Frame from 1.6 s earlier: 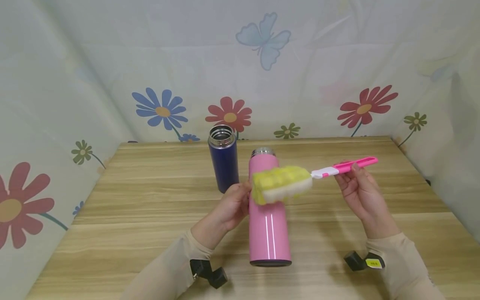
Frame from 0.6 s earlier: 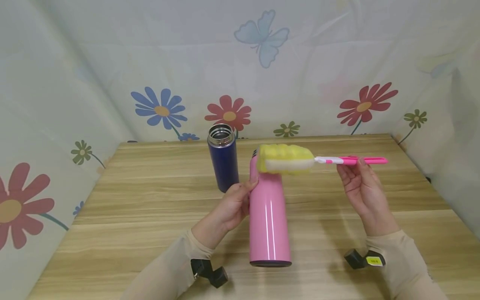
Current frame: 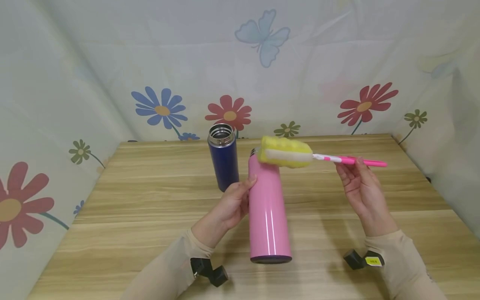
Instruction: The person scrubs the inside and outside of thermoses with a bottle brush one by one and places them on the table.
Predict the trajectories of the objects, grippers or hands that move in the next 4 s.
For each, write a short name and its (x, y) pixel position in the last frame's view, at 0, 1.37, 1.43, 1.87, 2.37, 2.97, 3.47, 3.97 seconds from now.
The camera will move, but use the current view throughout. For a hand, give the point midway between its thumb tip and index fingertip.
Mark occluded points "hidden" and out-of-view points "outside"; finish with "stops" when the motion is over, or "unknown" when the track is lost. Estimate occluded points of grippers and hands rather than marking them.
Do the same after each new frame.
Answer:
pink thermos: (267, 206) (268, 199) (268, 199) (270, 194) (270, 190) stops
sponge bottle brush with pink handle: (321, 157) (322, 185) (324, 185) (332, 188) (334, 198) (337, 212) (337, 219) (349, 218)
left hand: (254, 182) (255, 179) (255, 179) (257, 175) (257, 171) stops
right hand: (346, 158) (345, 167) (347, 167) (358, 167) unknown

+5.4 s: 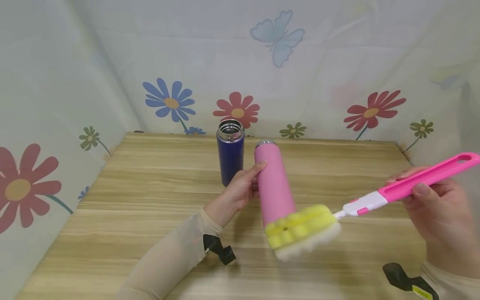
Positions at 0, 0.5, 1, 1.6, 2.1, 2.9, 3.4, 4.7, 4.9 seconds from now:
pink thermos: (274, 187) (273, 186) (272, 186) (271, 189) (273, 192) (277, 186) (278, 170) (280, 155) (282, 155)
sponge bottle brush with pink handle: (370, 202) (342, 215) (344, 217) (367, 209) (383, 188) (404, 161) (396, 163) (359, 176) (357, 176)
left hand: (263, 168) (261, 168) (260, 167) (260, 169) (263, 173) (267, 168) (271, 158) (276, 147) (276, 147)
right hand: (396, 178) (368, 187) (365, 189) (389, 178) unknown

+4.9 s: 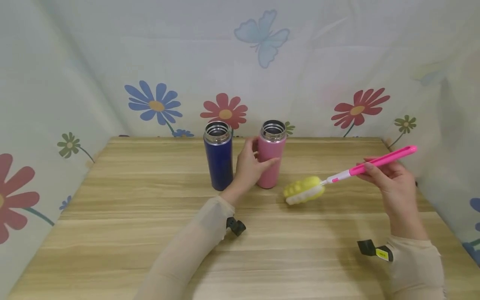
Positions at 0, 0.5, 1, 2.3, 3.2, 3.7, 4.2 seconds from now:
blue thermos: (220, 157) (220, 157) (220, 157) (220, 158) (220, 157) (226, 162) (242, 182)
sponge bottle brush with pink handle: (345, 174) (341, 176) (337, 178) (336, 180) (338, 180) (338, 180) (344, 177)
left hand: (265, 148) (264, 149) (260, 161) (211, 157) (216, 156) (221, 160) (237, 180)

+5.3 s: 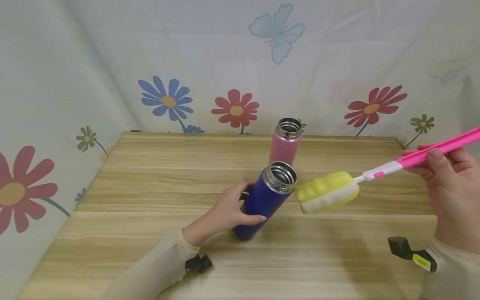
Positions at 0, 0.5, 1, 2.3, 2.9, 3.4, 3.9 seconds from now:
sponge bottle brush with pink handle: (389, 168) (405, 137) (383, 125) (338, 137) (312, 152) (290, 179) (279, 185)
right hand: (416, 146) (442, 113) (425, 90) (359, 110) (324, 128) (295, 161) (278, 175)

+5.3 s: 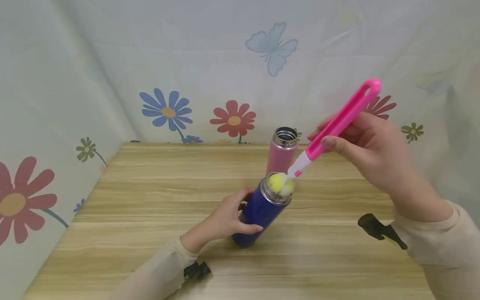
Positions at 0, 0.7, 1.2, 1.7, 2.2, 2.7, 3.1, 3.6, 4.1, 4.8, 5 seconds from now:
sponge bottle brush with pink handle: (302, 162) (301, 163) (284, 184) (276, 190) (276, 189) (283, 182) (290, 173) (296, 166) (296, 165) (279, 185) (274, 190)
right hand: (314, 137) (312, 140) (290, 168) (274, 182) (278, 177) (289, 162) (298, 151) (308, 142) (307, 141) (283, 170) (274, 179)

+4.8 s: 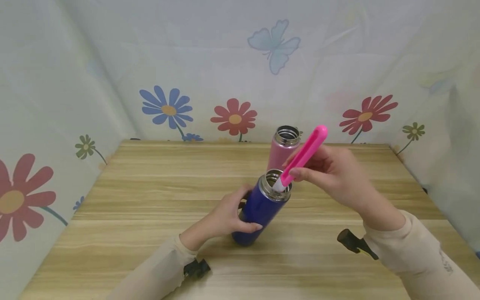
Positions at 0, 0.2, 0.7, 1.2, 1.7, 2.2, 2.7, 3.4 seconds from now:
sponge bottle brush with pink handle: (281, 184) (276, 189) (274, 189) (279, 187) (286, 180) (293, 173) (299, 165) (317, 150)
right hand: (285, 169) (276, 178) (271, 182) (281, 174) (291, 163) (300, 152) (307, 142) (333, 122)

